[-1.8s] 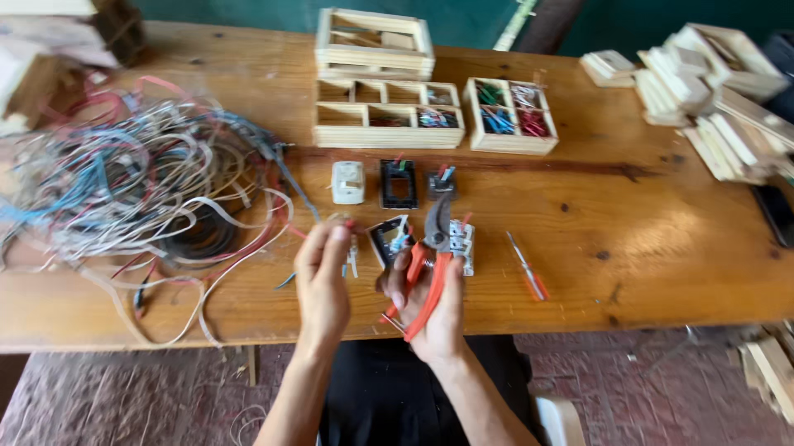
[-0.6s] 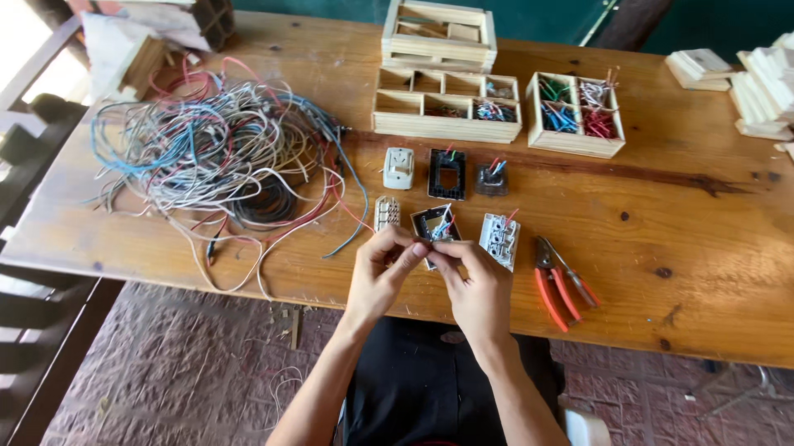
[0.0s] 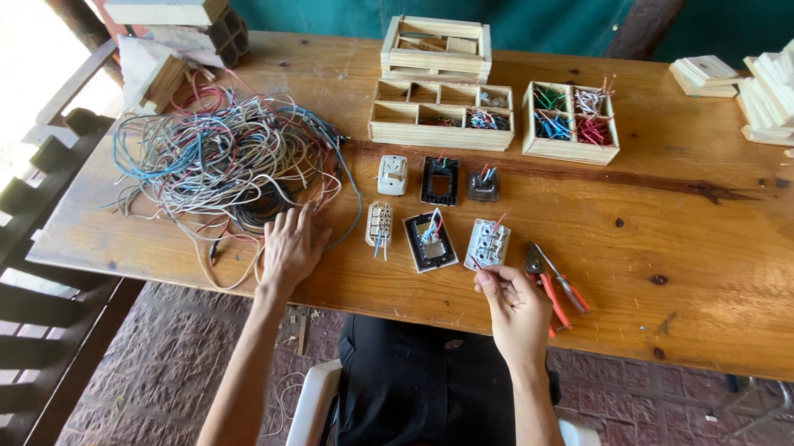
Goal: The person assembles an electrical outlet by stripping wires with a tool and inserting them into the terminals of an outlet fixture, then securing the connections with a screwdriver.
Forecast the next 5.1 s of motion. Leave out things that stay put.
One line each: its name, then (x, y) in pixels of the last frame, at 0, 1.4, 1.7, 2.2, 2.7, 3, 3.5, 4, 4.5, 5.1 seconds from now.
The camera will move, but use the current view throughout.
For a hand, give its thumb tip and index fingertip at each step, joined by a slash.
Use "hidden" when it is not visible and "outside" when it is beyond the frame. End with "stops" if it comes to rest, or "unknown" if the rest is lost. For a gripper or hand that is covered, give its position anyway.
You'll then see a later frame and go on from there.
white triple outlet module: (488, 245) (488, 245) (488, 245) (488, 245) (488, 245) (488, 245) (498, 244) (467, 261) (459, 257) (459, 255)
short red wire piece: (478, 264) (495, 295) (508, 299) (508, 280) (505, 281) (531, 280) (529, 276) (476, 271) (461, 266) (458, 265)
long red wire: (323, 192) (317, 207) stops
left hand: (329, 230)/(309, 201) (494, 297)/(494, 290) (503, 299)/(505, 297) (500, 278)/(500, 277) (498, 271)/(492, 265) (492, 280)/(490, 215) (496, 281)/(496, 217) (474, 300)/(461, 234) (466, 299)/(455, 230) (466, 295)/(456, 227)
right hand: (481, 277)/(482, 273) (505, 292)/(504, 288) (518, 294)/(515, 296) (513, 289)/(511, 284) (506, 286)/(498, 286) (533, 287)/(536, 289) (533, 284)/(537, 280) (491, 284)/(485, 274) (473, 276)/(464, 269) (471, 274)/(464, 268)

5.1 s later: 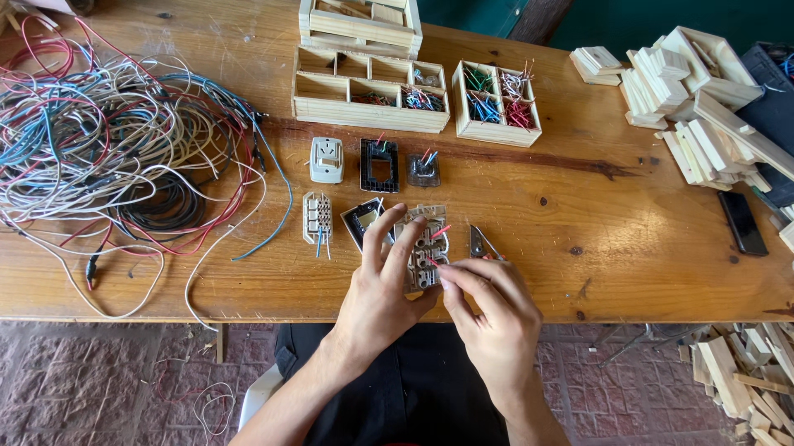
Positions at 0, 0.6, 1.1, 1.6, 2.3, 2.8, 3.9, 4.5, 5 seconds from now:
white triple outlet module: (424, 249) (427, 252) (428, 253) (429, 254) (429, 253) (428, 253) (428, 254) (447, 287) (446, 258)
short red wire piece: (437, 264) (442, 260) (441, 262) (441, 262) (450, 264) (450, 264) (450, 266) (485, 267) (481, 265)
left hand: (433, 289)/(423, 220) (431, 285)/(429, 231) (428, 288)/(430, 232) (434, 292)/(431, 233) (439, 297)/(426, 225) (437, 294)/(425, 226) (436, 293)/(431, 230) (450, 320)/(455, 262) (453, 284)/(441, 240)
right hand: (451, 273)/(444, 268) (454, 264)/(450, 255) (446, 264)/(452, 258) (444, 265)/(453, 260) (462, 268)/(463, 262) (462, 268)/(464, 261) (457, 266)/(466, 266) (499, 271)/(497, 269) (501, 264)/(482, 266)

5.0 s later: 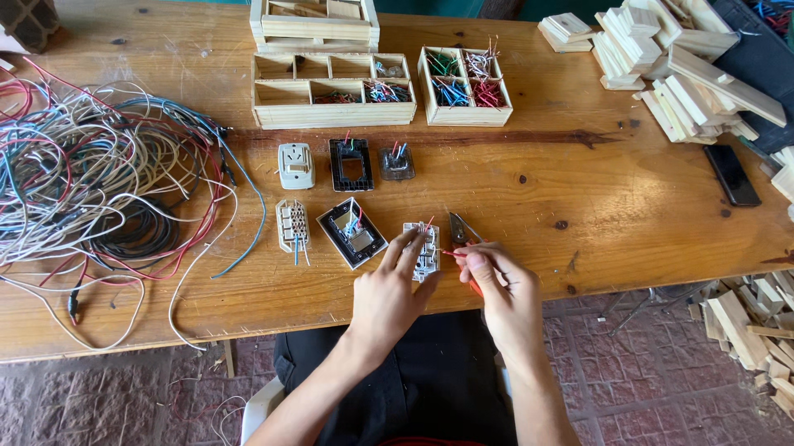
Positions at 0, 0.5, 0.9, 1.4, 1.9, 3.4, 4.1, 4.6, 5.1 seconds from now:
short red wire piece: (453, 254) (425, 266) (417, 270) (425, 272) (420, 268) (411, 262) (424, 271) stops
left hand: (433, 276)/(416, 233) (421, 263)/(418, 259) (411, 256)/(409, 255) (413, 266)/(411, 266) (408, 261)/(405, 258) (421, 275)/(419, 268) (418, 274)/(420, 266) (412, 265)/(423, 268) (413, 265)/(423, 266)
right hand: (472, 251)/(454, 255) (440, 267)/(427, 286) (408, 282)/(417, 260) (438, 272)/(433, 305) (418, 280)/(412, 266) (431, 264)/(412, 263) (430, 268)/(429, 264) stops

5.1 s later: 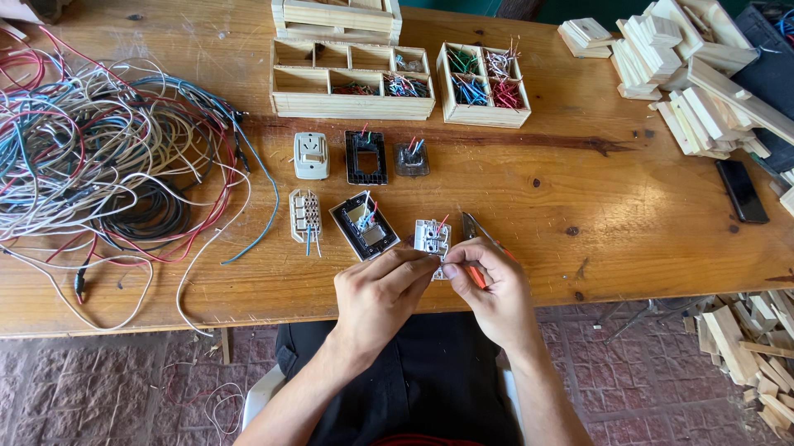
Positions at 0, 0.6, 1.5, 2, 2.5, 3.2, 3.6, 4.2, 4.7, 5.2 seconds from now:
orange-handled screwdriver: (494, 243) (494, 243) (494, 243) (494, 243) (494, 243) (494, 243) (497, 246) (501, 250) (503, 252) (511, 292)
white triple outlet module: (432, 243) (437, 248) (436, 239) (431, 237) (431, 234) (431, 235) (432, 243) (432, 249) (406, 240) (407, 262)
short red wire piece: (443, 264) (460, 257) (461, 250) (455, 248) (454, 253) (449, 247) (448, 248) (455, 251) (401, 220) (383, 224)
left hand: (430, 260)/(441, 262) (451, 260)/(445, 234) (444, 274)/(434, 212) (443, 271)/(433, 213) (438, 265)/(432, 214) (441, 267)/(431, 214) (445, 275)/(434, 220) (450, 279)/(427, 210) (420, 283)/(394, 208) (393, 299)/(394, 234)
right hand: (447, 265)/(445, 260) (475, 258)/(468, 255) (469, 253)/(471, 254) (465, 254)/(469, 252) (465, 252)/(468, 254) (453, 251)/(452, 244) (452, 249)/(452, 244) (452, 257)/(466, 234) (507, 252)/(516, 244) (518, 295)/(525, 268)

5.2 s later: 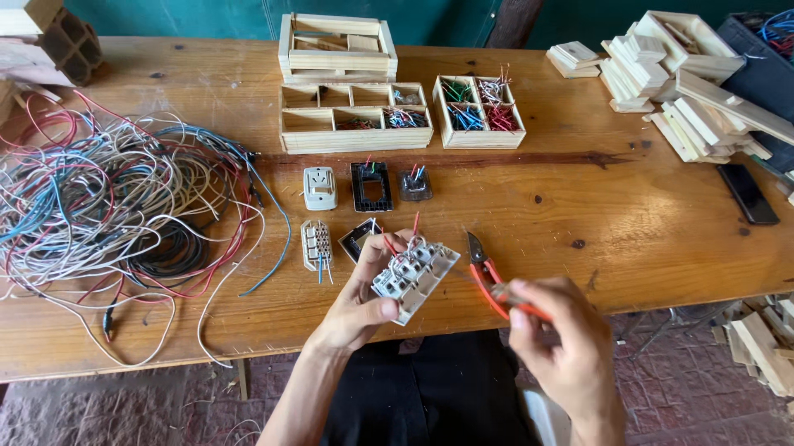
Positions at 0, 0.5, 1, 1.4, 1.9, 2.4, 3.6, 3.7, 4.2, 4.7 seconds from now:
orange-handled screwdriver: (519, 304) (479, 310) (472, 310) (474, 320) (464, 313) (461, 320) (475, 311) (469, 310) (480, 312) (488, 307)
white triple outlet module: (414, 279) (429, 291) (460, 285) (467, 291) (473, 292) (460, 287) (461, 291) (459, 290) (480, 295) (481, 290)
short red wire piece: (390, 244) (393, 264) (381, 271) (377, 277) (384, 275) (370, 276) (374, 282) (369, 280) (389, 280) (401, 281)
left hand: (402, 315)/(401, 254) (391, 263)/(400, 273) (385, 276)/(394, 281) (379, 279)/(391, 284) (387, 283)/(396, 285) (370, 281)/(382, 283) (374, 288)/(383, 285) (372, 291)/(381, 280) (392, 291)/(401, 289) (384, 283)/(402, 279)
right hand: (524, 305)/(528, 278) (507, 322)/(485, 308) (493, 337)/(503, 289) (487, 343)/(502, 293) (472, 344)/(504, 293) (464, 343)/(481, 318) (479, 328)/(496, 281) (481, 336)/(492, 278) (480, 332)/(491, 295) (494, 320)/(505, 304)

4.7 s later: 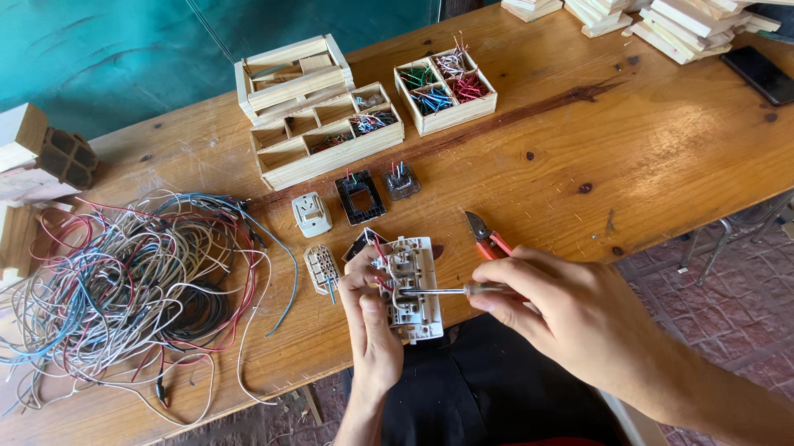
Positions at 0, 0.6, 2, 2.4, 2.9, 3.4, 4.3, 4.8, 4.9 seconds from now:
orange-handled cutters: (486, 239) (486, 239) (486, 239) (486, 239) (486, 239) (472, 249) (505, 225) (523, 212) (520, 215)
orange-handled screwdriver: (469, 290) (485, 297) (506, 220) stops
white triple outlet module: (412, 289) (422, 291) (402, 278) (415, 271) (442, 242) (435, 242) stops
short red wire piece: (385, 287) (394, 287) (386, 277) (403, 270) (439, 237) (429, 237) stops
long white wire: (238, 363) (238, 363) (238, 363) (238, 363) (238, 363) (238, 363) (227, 373) (240, 385) (240, 385)
left hand: (363, 296)/(385, 286) (385, 297)/(393, 289) (374, 342)/(372, 250) (402, 345)/(378, 240) (358, 277)/(339, 230) (367, 264)/(339, 237) (222, 354)/(223, 351) (204, 350)/(193, 358) (197, 355)/(184, 357)
right hand: (477, 302)/(484, 282) (490, 317)/(494, 292) (419, 327)/(407, 226) (433, 317)/(417, 219) (456, 280)/(442, 208) (480, 268)/(492, 217) unknown

